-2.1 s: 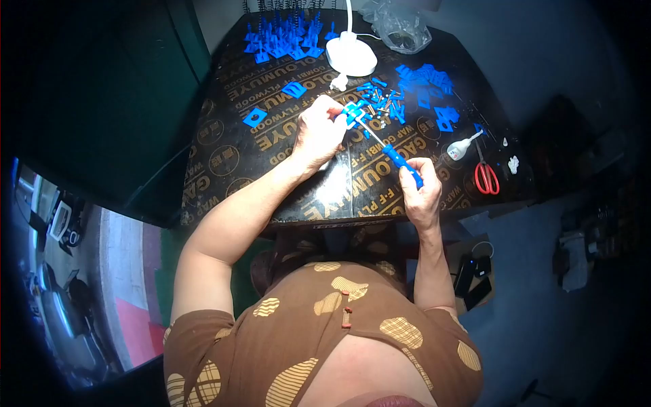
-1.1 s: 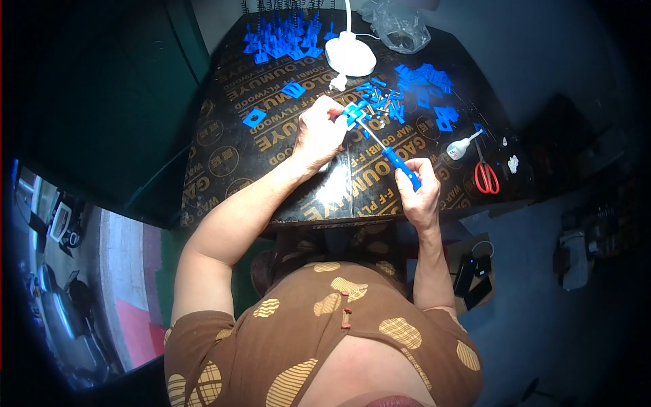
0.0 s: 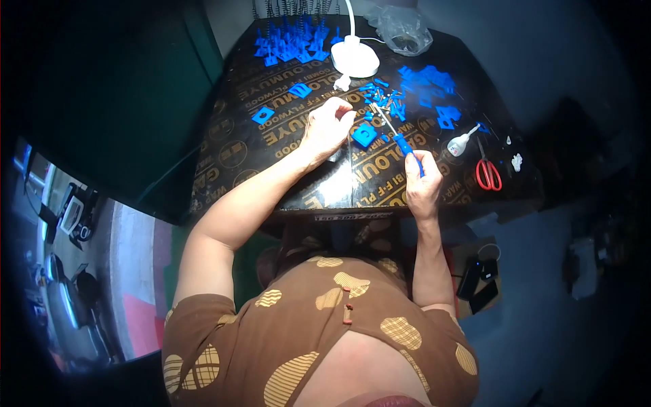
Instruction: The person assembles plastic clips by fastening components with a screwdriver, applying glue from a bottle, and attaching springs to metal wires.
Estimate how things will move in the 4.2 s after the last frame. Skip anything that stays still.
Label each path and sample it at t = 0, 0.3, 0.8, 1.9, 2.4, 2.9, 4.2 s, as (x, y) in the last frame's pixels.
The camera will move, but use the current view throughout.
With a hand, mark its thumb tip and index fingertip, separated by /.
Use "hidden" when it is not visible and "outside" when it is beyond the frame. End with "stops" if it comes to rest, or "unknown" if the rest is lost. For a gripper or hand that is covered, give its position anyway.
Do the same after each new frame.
left hand: (352, 113)/(348, 109) (350, 111)/(350, 112) (339, 118)/(340, 121) (268, 103)/(264, 101) (228, 110)/(223, 109) (220, 99)/(212, 92) (169, 80)/(177, 74)

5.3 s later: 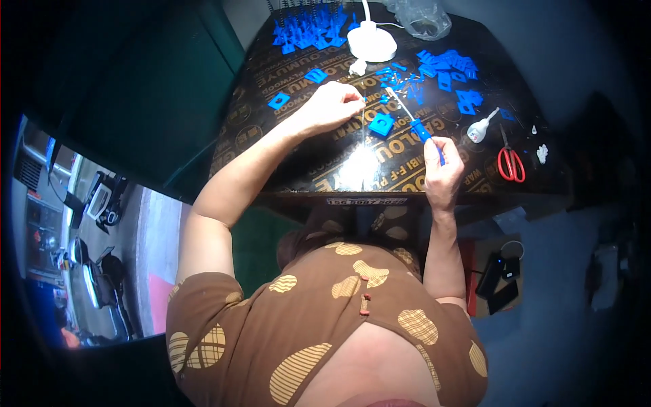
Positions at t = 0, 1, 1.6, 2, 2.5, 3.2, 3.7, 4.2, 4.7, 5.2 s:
blue-handled screwdriver: (419, 129) (418, 135) (422, 136) (419, 138) (417, 138) (416, 137) (414, 137) (412, 138) (408, 141) (407, 140)
blue plastic clip base: (381, 125) (389, 124) (377, 116) (371, 109) (367, 101) stops
left hand: (360, 105)/(356, 107) (385, 140)/(387, 122) (377, 115)/(381, 126) (365, 104)/(380, 113) (352, 96)/(373, 102) (354, 97)/(374, 98) (358, 100)/(372, 97) (359, 96)/(374, 104) stops
right hand: (429, 142)/(427, 145) (429, 149)/(427, 152) (434, 151)/(431, 152) (429, 154)/(428, 155) (427, 154)/(428, 150) (424, 153)/(430, 144) (422, 153)/(429, 143) (421, 154)/(428, 146) (418, 156)/(424, 148) unknown

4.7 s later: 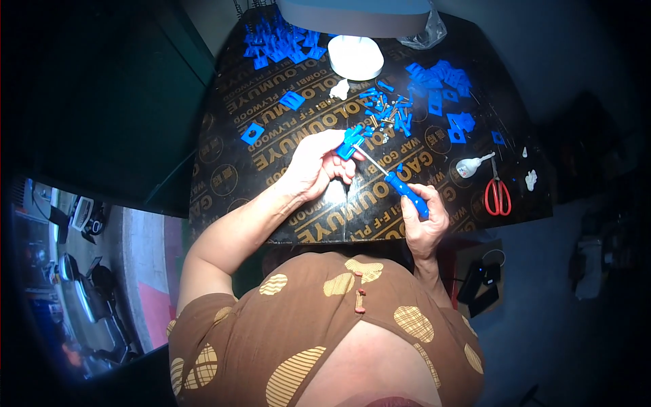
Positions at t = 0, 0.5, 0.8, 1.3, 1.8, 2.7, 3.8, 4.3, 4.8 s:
blue-handled screwdriver: (394, 181) (393, 180) (392, 179) (392, 182) (388, 183) (389, 183) (442, 169) (436, 165) (435, 165)
blue plastic clip base: (350, 144) (350, 144) (349, 142) (350, 144) (348, 142) (348, 142) (324, 159) stops
left hand: (338, 132)/(354, 142) (339, 132)/(355, 141) (337, 131)/(354, 137) (341, 136)/(355, 136) (341, 136)/(352, 137) (341, 137)/(355, 134) (331, 161)/(329, 165) (323, 167)/(317, 145) (326, 171)/(322, 152)

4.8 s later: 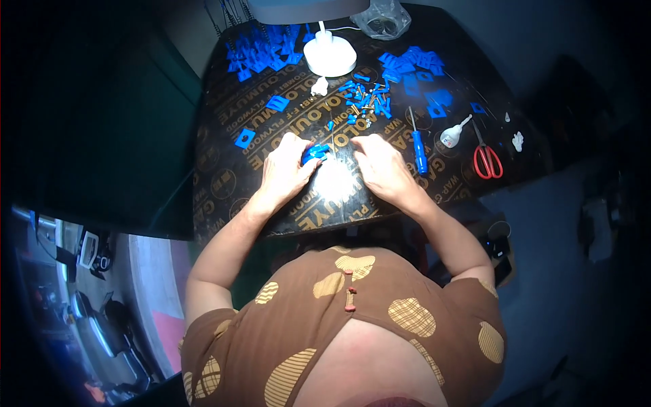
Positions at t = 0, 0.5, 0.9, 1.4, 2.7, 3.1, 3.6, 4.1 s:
blue plastic clip base: (314, 154) (316, 154) (316, 155) (318, 156) hidden (293, 147) (289, 143) (289, 143)
left hand: (318, 163)/(312, 146) (320, 162)/(312, 147) (320, 161)/(313, 148) (321, 165)/(315, 150) (312, 159)/(305, 151) (296, 155)/(285, 140) (344, 163)/(325, 130) (349, 134)/(337, 108)
right hand: (361, 154)/(358, 142) (325, 146)/(335, 140) (322, 148)/(331, 142) (324, 153)/(334, 144) (307, 158)/(311, 150) (367, 179)/(367, 163) (359, 173)/(379, 137) (355, 150)/(359, 120)

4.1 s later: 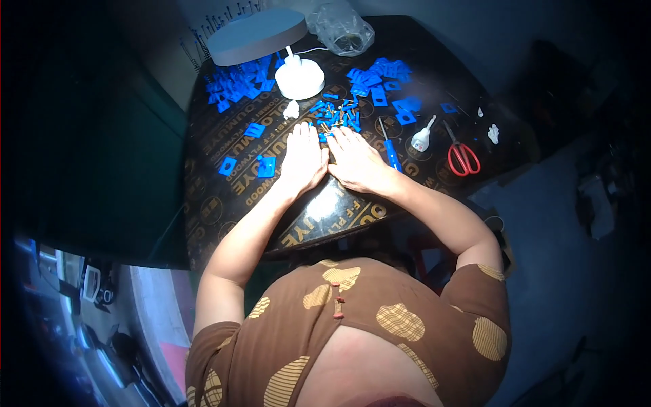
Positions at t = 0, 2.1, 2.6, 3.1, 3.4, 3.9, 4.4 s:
right hand: (331, 166)/(332, 137) (362, 95)/(362, 94) (379, 99)/(380, 97) (361, 91)/(360, 90) (340, 93)/(337, 90) (329, 97)/(327, 94) (288, 69)/(285, 75)

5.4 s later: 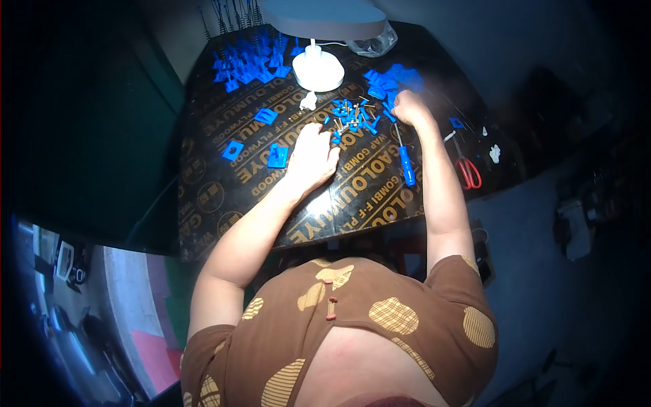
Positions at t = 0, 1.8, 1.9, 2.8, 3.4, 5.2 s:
right hand: (396, 110)/(397, 107) (384, 116)/(394, 116) (384, 116)/(394, 115) (384, 110)/(391, 113) (364, 109)/(359, 108) (197, 281)/(181, 280)

